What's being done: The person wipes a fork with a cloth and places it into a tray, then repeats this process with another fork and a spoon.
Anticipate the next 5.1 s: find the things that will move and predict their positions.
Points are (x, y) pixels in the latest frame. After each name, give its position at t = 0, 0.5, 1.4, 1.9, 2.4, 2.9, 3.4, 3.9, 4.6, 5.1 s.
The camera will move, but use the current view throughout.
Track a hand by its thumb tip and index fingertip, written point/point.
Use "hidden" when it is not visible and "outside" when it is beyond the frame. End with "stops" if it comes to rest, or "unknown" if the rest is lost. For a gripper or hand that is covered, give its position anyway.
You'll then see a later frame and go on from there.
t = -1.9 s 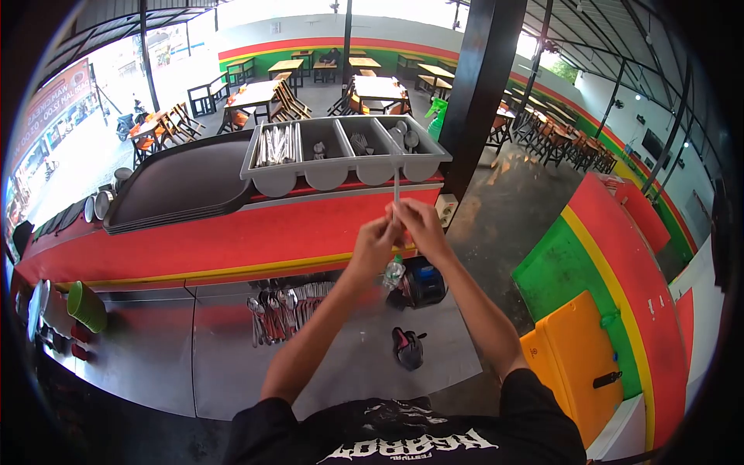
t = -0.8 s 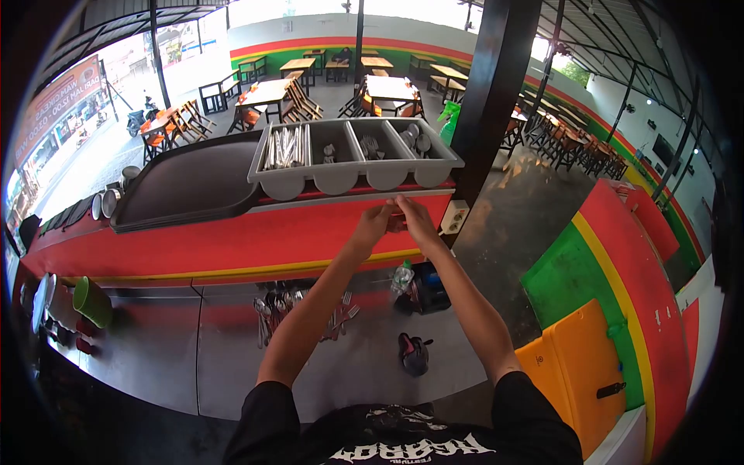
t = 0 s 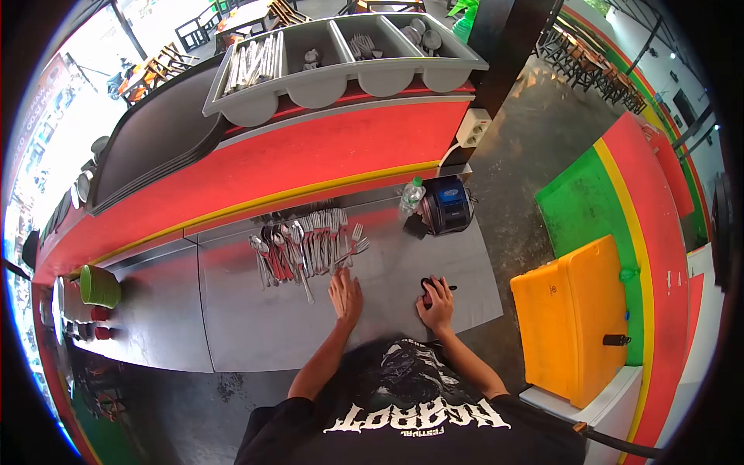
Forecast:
dark grey and pink cloth: (431, 293) (434, 294) (435, 297) (400, 324) (402, 298) (396, 293) (384, 295) (409, 266) (391, 302) (431, 277)
silver metal fork: (352, 246) (351, 255) (387, 303) (393, 298) (388, 313) (376, 313) (376, 318) (365, 313) (381, 315) (363, 314)
left hand: (356, 281)/(348, 269) (352, 281)/(344, 285) (388, 314)/(392, 322) (387, 326)/(387, 331) (380, 334)/(381, 340) (376, 326)/(376, 336) (373, 331)/(373, 338) (354, 332)/(359, 340) (375, 331)/(378, 339) (360, 326)/(365, 333)
right hand: (422, 298)/(426, 283) (424, 298)/(429, 285) (425, 300)/(437, 285) (398, 332)/(397, 314) (399, 296)/(396, 285) (386, 296)/(386, 282) (388, 308)/(382, 298) (405, 270)/(409, 262) (395, 305)/(393, 293) (432, 274)/(440, 269)

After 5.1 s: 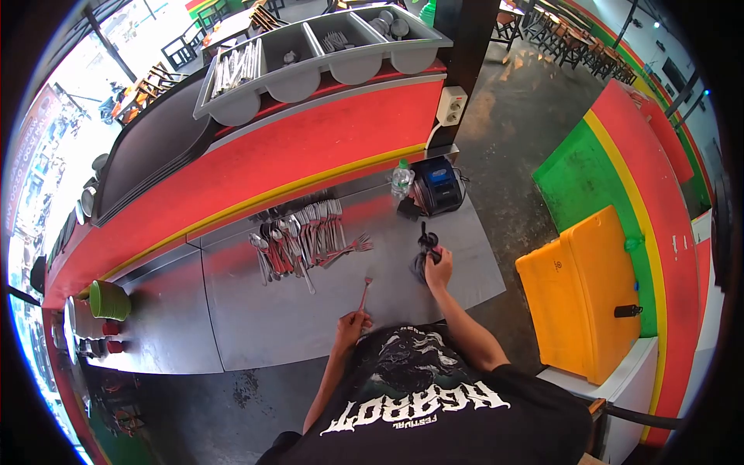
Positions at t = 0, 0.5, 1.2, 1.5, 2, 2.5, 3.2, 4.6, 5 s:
dark grey and pink cloth: (427, 256) (428, 273) (388, 295) (390, 278) (409, 248) (386, 289) (412, 248) (406, 258) (404, 277)
silver metal fork: (363, 299) (359, 284) (388, 294) (385, 296) (384, 290) (387, 293) (385, 288) (382, 293) (387, 295)
left hand: (361, 311)/(366, 318) (357, 299)/(354, 297) (378, 316)/(379, 320) (380, 306)/(381, 317) (375, 311)/(376, 323) (379, 313)/(377, 320) (378, 305)/(380, 314) (375, 298)/(372, 303) (381, 300)/(381, 307)
right hand: (428, 253)/(436, 248) (432, 272)/(439, 266) (387, 300)/(388, 289) (390, 278)/(394, 270) (409, 255)/(416, 251) (389, 294)/(388, 283) (416, 248)/(423, 246) (410, 257)/(418, 254) (401, 283)/(410, 280)

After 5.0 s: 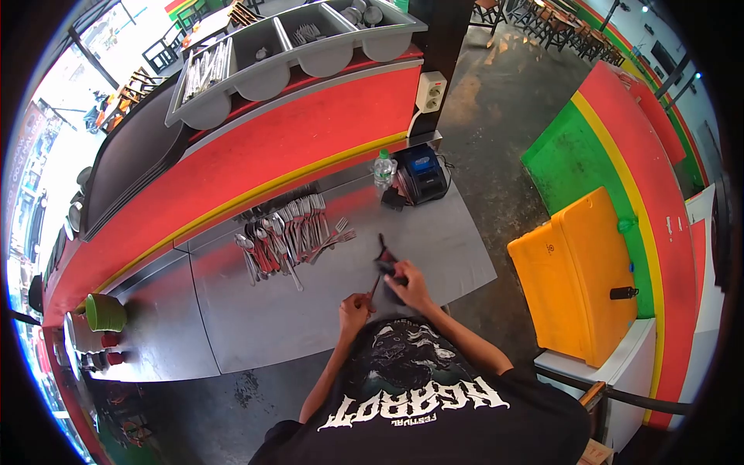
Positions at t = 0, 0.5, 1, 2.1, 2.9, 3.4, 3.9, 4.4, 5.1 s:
dark grey and pink cloth: (389, 270) (393, 262) (387, 269) (394, 252) (403, 268) (403, 268) (368, 300) (386, 246) (369, 293)
silver metal fork: (374, 288) (375, 292) (339, 167) hidden hidden hidden hidden hidden hidden
silver metal fork: hidden hidden (290, 216) (290, 216) (310, 220) (340, 263) (367, 278) (364, 306) (360, 301)
left hand: (369, 294)/(369, 301) (365, 298)/(367, 303) (343, 212)/(347, 213) (356, 241)/(354, 239) (332, 259)/(325, 263) (362, 289)/(367, 293) (367, 313)/(374, 311) (370, 305)/(376, 311) (369, 307)/(376, 307)
right hand: (387, 277)/(396, 273) (396, 260)/(403, 251) (354, 208)/(347, 203) (381, 267)/(379, 249) (393, 278)/(396, 262) (402, 271)/(408, 258) (371, 300)/(372, 293) (389, 243)/(392, 239) (374, 288)/(367, 285)

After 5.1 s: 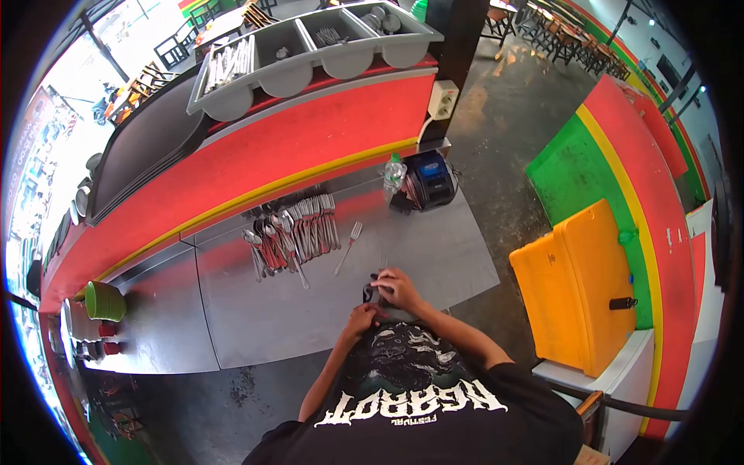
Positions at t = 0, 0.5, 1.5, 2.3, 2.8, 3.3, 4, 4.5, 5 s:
dark grey and pink cloth: (375, 293) (391, 245) (381, 253) (400, 295) (382, 288) (400, 260) (384, 280) (411, 264) (388, 287)
silver metal fork: (374, 288) (370, 284) (377, 288) (399, 259) (385, 269) (385, 275) (394, 265) (395, 271) (401, 262)
left hand: (375, 306)/(381, 307) (367, 303)/(373, 309) (373, 300)/(377, 306) (387, 292)/(386, 300) (376, 291)/(377, 299) (375, 294)/(378, 306) (383, 289)/(384, 294) stops
right hand: (381, 288)/(374, 284) (396, 237)/(394, 230) (389, 250)/(388, 243) (391, 281)/(393, 278) (379, 291)/(377, 284) (401, 246)/(403, 244) (387, 271)/(385, 266) (417, 250)/(418, 246) (385, 279)/(385, 274)

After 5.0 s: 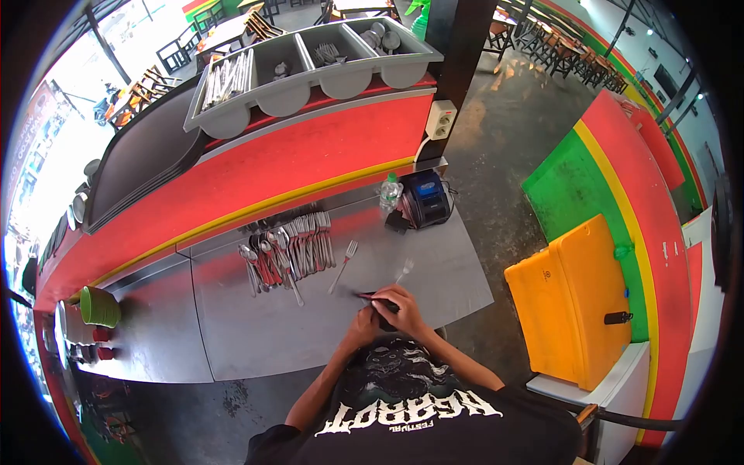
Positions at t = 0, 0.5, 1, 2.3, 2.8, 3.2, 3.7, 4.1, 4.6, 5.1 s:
dark grey and pink cloth: (381, 308) (414, 279) (419, 276) (419, 276) (419, 276) (425, 287) (426, 284) (421, 282) (417, 265) (368, 296)
silver metal fork: (395, 282) (395, 281) (377, 230) (325, 53) hidden hidden hidden hidden hidden hidden
silver metal fork: (342, 267) (342, 267) (342, 267) (342, 267) (342, 267) (342, 267) (344, 267) (347, 278) (372, 288) (384, 291)
left hand: (378, 306)/(376, 313) (371, 310)/(375, 322) (362, 276)/(370, 289) (330, 63)/(334, 80) (342, 273)/(333, 264) (338, 290)/(330, 288) (340, 291)/(335, 290) (344, 291)/(337, 293) (359, 306)/(358, 310) (361, 304)/(359, 312)
right hand: (379, 301)/(379, 296) (417, 264)/(420, 262) (376, 260)/(360, 259) (323, 44)/(341, 50) (391, 260)/(395, 245) (411, 299)/(413, 284) (408, 290)/(413, 277) (418, 297)/(423, 281) (425, 272)/(427, 261) (382, 308)/(378, 296)

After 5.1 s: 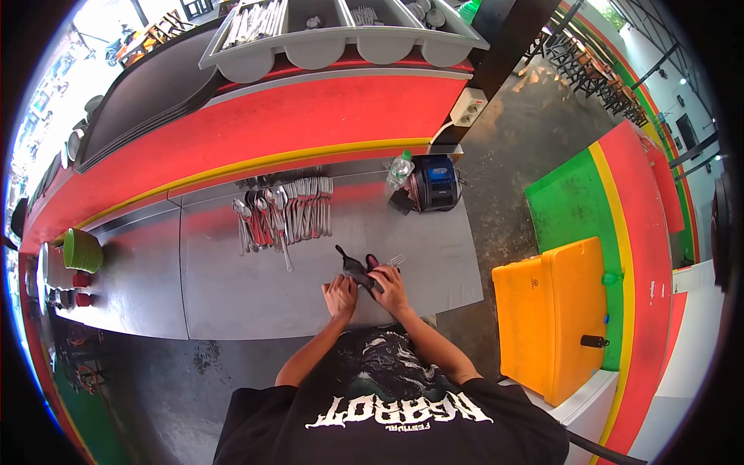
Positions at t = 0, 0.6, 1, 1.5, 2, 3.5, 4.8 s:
dark grey and pink cloth: (362, 272) (415, 242) (389, 252) (383, 251) (421, 258) (410, 227) (408, 244)
silver metal fork: (379, 270) (376, 264) (366, 269) (369, 272) (377, 266) (377, 268) (362, 268)
left hand: (352, 279)/(349, 287) (354, 276)/(350, 285) (354, 277)/(351, 282) (354, 277)/(350, 284) (360, 280)/(353, 284) (363, 293)/(358, 300) (351, 283)/(354, 297)
right hand: (374, 287)/(372, 274) (421, 247)/(430, 236) (395, 263)/(399, 252) (397, 265)/(398, 250) (426, 269)/(436, 260) (414, 228)/(421, 218) (417, 248)/(424, 239)

